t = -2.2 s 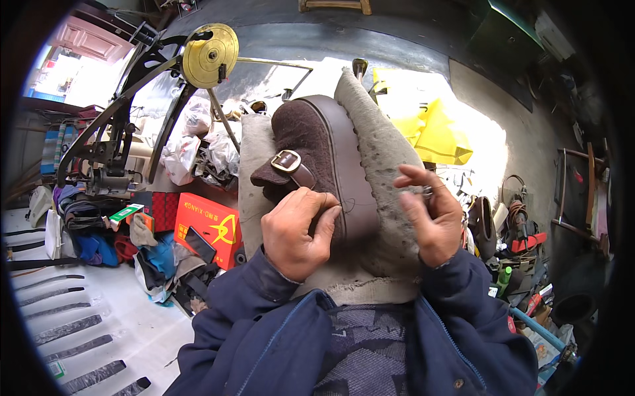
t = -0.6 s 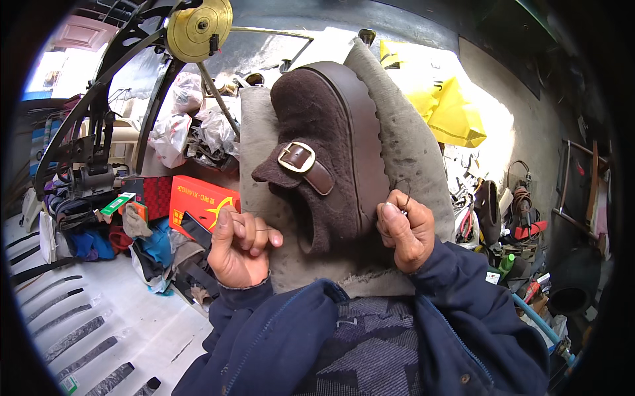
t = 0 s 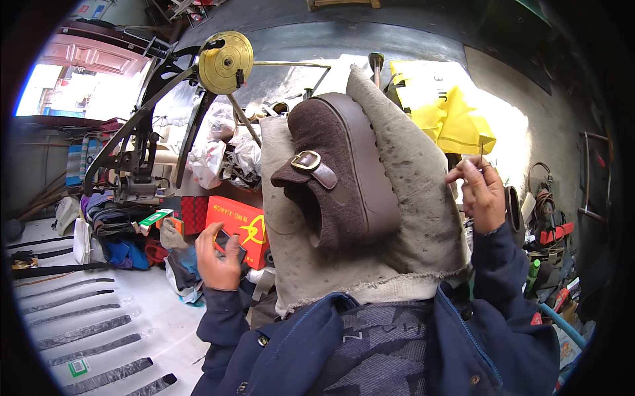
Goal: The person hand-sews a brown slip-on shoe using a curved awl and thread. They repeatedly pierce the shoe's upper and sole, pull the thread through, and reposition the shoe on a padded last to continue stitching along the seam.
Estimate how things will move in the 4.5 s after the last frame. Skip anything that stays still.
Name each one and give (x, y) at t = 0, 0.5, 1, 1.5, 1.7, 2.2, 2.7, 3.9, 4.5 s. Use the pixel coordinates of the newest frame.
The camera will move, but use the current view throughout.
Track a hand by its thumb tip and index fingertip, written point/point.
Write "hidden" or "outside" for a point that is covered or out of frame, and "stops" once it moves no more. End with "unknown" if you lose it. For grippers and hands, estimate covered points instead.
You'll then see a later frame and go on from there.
curved stitching awl: (480, 166) (389, 223) (385, 224) (396, 211) (395, 212) (389, 235) (389, 236) (373, 229) (391, 220)
thin dark sewing thread: (437, 184) hidden hidden hidden hidden hidden hidden hidden (323, 208)
left hand: (239, 237)/(226, 229) (362, 243)/(351, 213) (368, 237)/(365, 218) (369, 233)/(365, 216) (369, 225)/(364, 209) (365, 225)/(362, 206) (365, 233)/(362, 214) (358, 233)/(358, 202) (328, 219)/(326, 219)
right hand: (464, 166)/(460, 170) (408, 239)/(387, 211) (403, 240)/(382, 212) (402, 227)/(393, 196) (408, 229)/(394, 199) (402, 255)/(388, 226) (409, 251)/(386, 227) (380, 231)/(379, 222) (395, 225)/(391, 219)

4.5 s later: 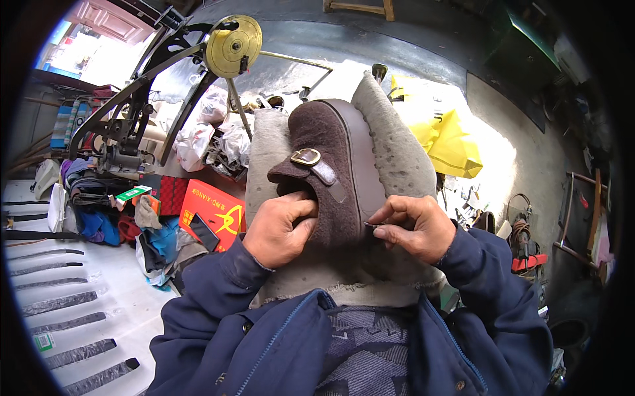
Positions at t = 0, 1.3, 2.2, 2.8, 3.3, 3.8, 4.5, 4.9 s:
brown slip-on shoe with buckle: (329, 170) (350, 157) (334, 174) (333, 174) (334, 168) stops
curved stitching awl: (375, 227) (397, 221) (414, 239) (435, 246) (431, 243) (384, 221) (384, 230) (377, 223)
thin dark sewing thread: (310, 206) hidden hidden (385, 243) (387, 233) (299, 222) (361, 220) (358, 223)
left hand: (313, 217)/(312, 217) (349, 215)/(355, 207) (345, 249)/(334, 207) (356, 250)/(331, 226) (360, 239)/(358, 204) (287, 221)/(281, 226) (322, 232)/(321, 227) (345, 233)/(351, 226)
right hand: (379, 232)/(375, 226) (386, 236)/(397, 218) (408, 252)/(410, 224) (432, 249)/(414, 252) (429, 238)/(419, 262) (350, 241)/(380, 229) (365, 238)/(381, 228) (384, 235)/(384, 223)

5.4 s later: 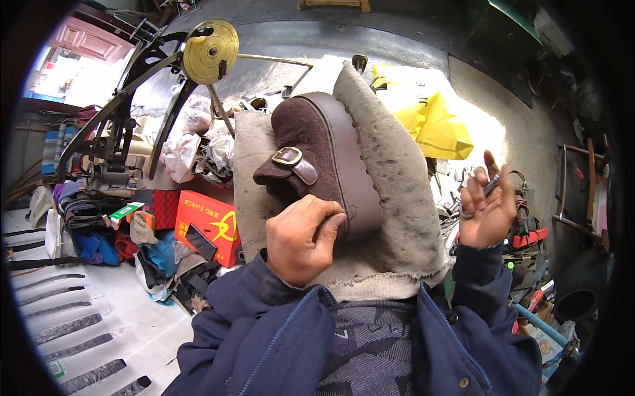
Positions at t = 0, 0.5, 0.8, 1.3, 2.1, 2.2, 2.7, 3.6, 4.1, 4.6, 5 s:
brown slip-on shoe with buckle: (321, 164) (320, 169) (320, 169) (318, 168) (316, 169) (318, 169) (325, 169) (326, 166) (325, 165) (322, 158) (326, 152)
curved stitching awl: (486, 190) (420, 225) (407, 196) (380, 234) (375, 233) (379, 230) (378, 230) (377, 229) (376, 222) (376, 218) (381, 213)
thin dark sewing thread: (351, 211) (362, 215) (280, 215) (272, 216) (352, 226) (357, 224) (380, 214) (422, 194) (422, 194) hidden hidden
left hand: (339, 215)/(336, 213) (160, 208)/(189, 211) (144, 204)/(158, 206) (119, 207)/(132, 215) (229, 232)/(206, 214) (294, 252)/(265, 218) (343, 231)/(336, 206) (350, 219)/(347, 196) (349, 221)/(347, 198) (355, 223)/(351, 188) (362, 222)/(359, 186)
right hand: (500, 162)/(479, 150) (396, 227)/(400, 227) (383, 199)/(382, 200) (343, 240)/(376, 236) (346, 239)/(372, 236) (352, 234)/(374, 233) (434, 213)/(428, 186) (394, 249)/(375, 220) (402, 239)/(374, 216) (392, 227)/(375, 216) (384, 220)/(372, 214)

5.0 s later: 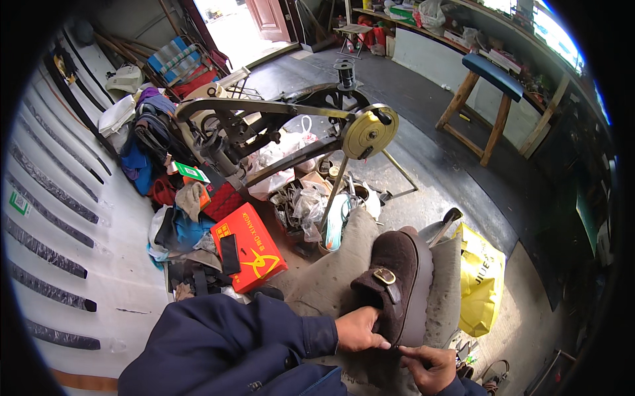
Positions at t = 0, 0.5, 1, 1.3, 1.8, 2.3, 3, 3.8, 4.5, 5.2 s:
brown slip-on shoe with buckle: (399, 285) (401, 285) (401, 291) (395, 298) (403, 285) (398, 288) (398, 294) (392, 295) (405, 298) (414, 303)
curved stitching awl: (405, 351) (414, 348) (424, 347) (425, 348) (424, 352) (414, 357) (397, 364) (416, 349) (406, 367) (398, 359)
thin dark sewing thread: hidden hidden hidden hidden hidden hidden (433, 362) (352, 303) (405, 354) (410, 356)
left hand: (387, 349)/(400, 322) (393, 331)/(397, 325) (377, 312)/(377, 312) (371, 321)/(366, 323) (388, 324)/(395, 323) (375, 326)/(384, 327) (385, 321)/(384, 323) (307, 252)/(286, 263) (388, 344)/(402, 346) (391, 340)/(402, 341)
right hand: (403, 357)/(399, 348) (404, 349)/(404, 343) (411, 349)/(411, 341) (413, 349)/(412, 340) (411, 349)/(417, 347) (396, 352)/(423, 347) (406, 377)/(405, 343) (381, 349)/(412, 347) (397, 368)/(424, 350) (390, 364)/(413, 350)

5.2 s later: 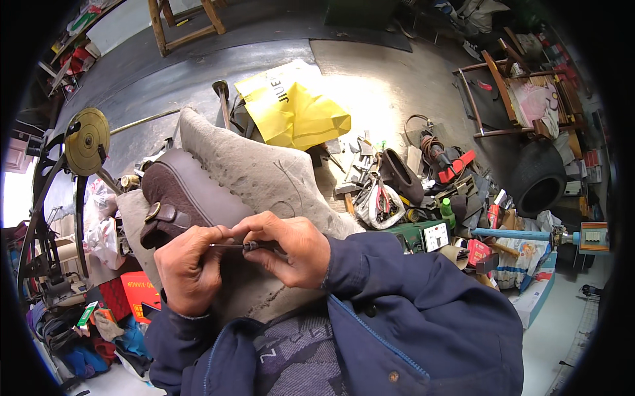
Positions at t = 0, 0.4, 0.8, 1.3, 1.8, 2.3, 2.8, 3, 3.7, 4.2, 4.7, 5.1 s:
brown slip-on shoe with buckle: (193, 198) (188, 205) (187, 205) (186, 207) (183, 216) (189, 214) (189, 213) (191, 214) (194, 214) (197, 214) (191, 209) (191, 209)
curved stitching awl: (248, 246) (267, 258) (271, 237) (277, 211) (281, 209) (267, 239) (268, 242) (275, 235) (382, 164) (289, 218) (259, 246) (259, 247)
thin dark sewing thread: (228, 241) (237, 236) (227, 236) (232, 233) (234, 235) (170, 262) (188, 275) hidden hidden hidden hidden hidden
left hand: (222, 241)/(225, 232) (214, 234)/(213, 232) (215, 235)/(212, 232) (206, 236)/(207, 234) (108, 254)/(124, 240) (66, 288)/(68, 271) (100, 298)/(111, 292) (118, 291)/(116, 291) (236, 267)/(223, 246) (222, 258)/(215, 243) (236, 260)/(231, 241) (237, 261)/(233, 242)
right hand: (255, 254)/(241, 226) (277, 257)/(280, 251) (292, 220)/(283, 220) (271, 237)/(271, 216) (265, 198)/(256, 214) (239, 259)/(265, 247) (241, 260)/(268, 249) (252, 251)/(271, 244) (388, 157)/(379, 157) (299, 226)/(284, 198) (280, 255)/(246, 235) (280, 258)/(247, 238)

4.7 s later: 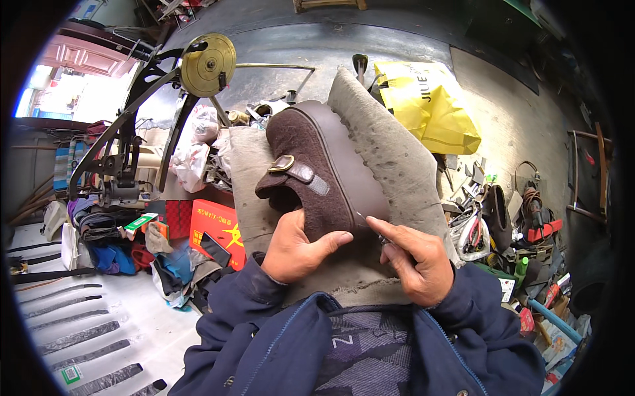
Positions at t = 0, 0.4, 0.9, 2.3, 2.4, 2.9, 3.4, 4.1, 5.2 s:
curved stitching awl: (379, 235) (379, 235) (375, 229) (385, 228) (382, 229) (377, 229) (374, 222) hidden hidden
left hand: (348, 238)/(350, 218) (349, 239)/(351, 219) (348, 238)/(351, 218) (354, 215)/(351, 191) (352, 215)/(350, 192) (344, 218)/(345, 200) (342, 221)/(344, 195) (327, 217)/(326, 191) (327, 216)/(328, 196)
right hand: (393, 251)/(373, 219) (392, 254)/(372, 222) (386, 242)/(365, 215) (393, 247)/(381, 213) (391, 249)/(378, 215) (392, 256)/(374, 221) (387, 237)/(372, 221) (362, 230)/(356, 219) (350, 226)/(354, 213)

